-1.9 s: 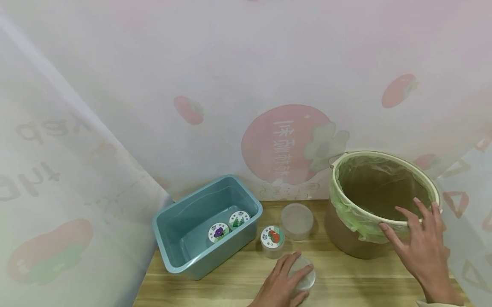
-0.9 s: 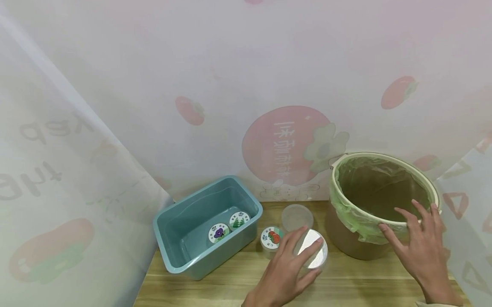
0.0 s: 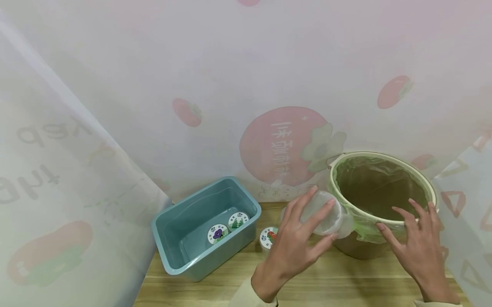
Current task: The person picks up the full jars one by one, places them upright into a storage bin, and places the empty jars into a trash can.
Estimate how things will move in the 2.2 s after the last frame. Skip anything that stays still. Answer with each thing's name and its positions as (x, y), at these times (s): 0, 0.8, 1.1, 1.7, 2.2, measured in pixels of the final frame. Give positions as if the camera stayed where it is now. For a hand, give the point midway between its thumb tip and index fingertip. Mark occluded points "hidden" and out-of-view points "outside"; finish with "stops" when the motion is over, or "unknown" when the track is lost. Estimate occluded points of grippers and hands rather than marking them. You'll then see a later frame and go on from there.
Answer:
clear plastic jar: (327, 216) (355, 191) (365, 187) (372, 185) (377, 186)
left hand: (324, 218) (353, 194) (363, 191) (370, 188) (374, 190)

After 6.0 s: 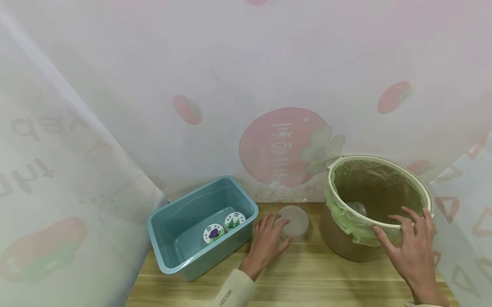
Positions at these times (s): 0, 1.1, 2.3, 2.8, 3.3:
small jar with red fruit label: hidden (272, 240) (275, 232) (283, 222) (291, 208)
left hand: (280, 227) (272, 238) (278, 229) (286, 219) (294, 205)

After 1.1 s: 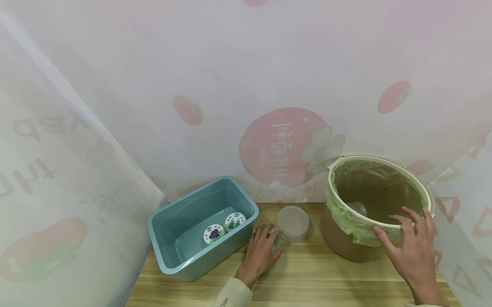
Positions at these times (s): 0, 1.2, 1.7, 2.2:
small jar with red fruit label: (272, 240) (276, 232) (283, 222) (291, 209)
left hand: (273, 238) (278, 229) (286, 219) (294, 205)

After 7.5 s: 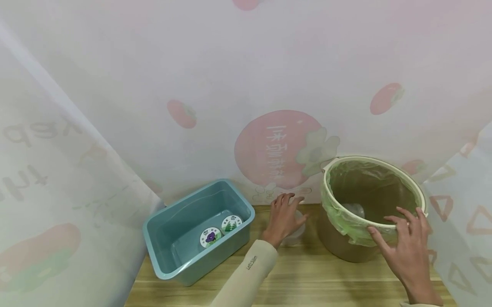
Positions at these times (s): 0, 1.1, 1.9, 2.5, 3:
clear plastic jar: (292, 226) (290, 223) (289, 213) (293, 197) (298, 183)
left hand: (295, 205) (292, 223) (289, 211) (294, 196) (300, 185)

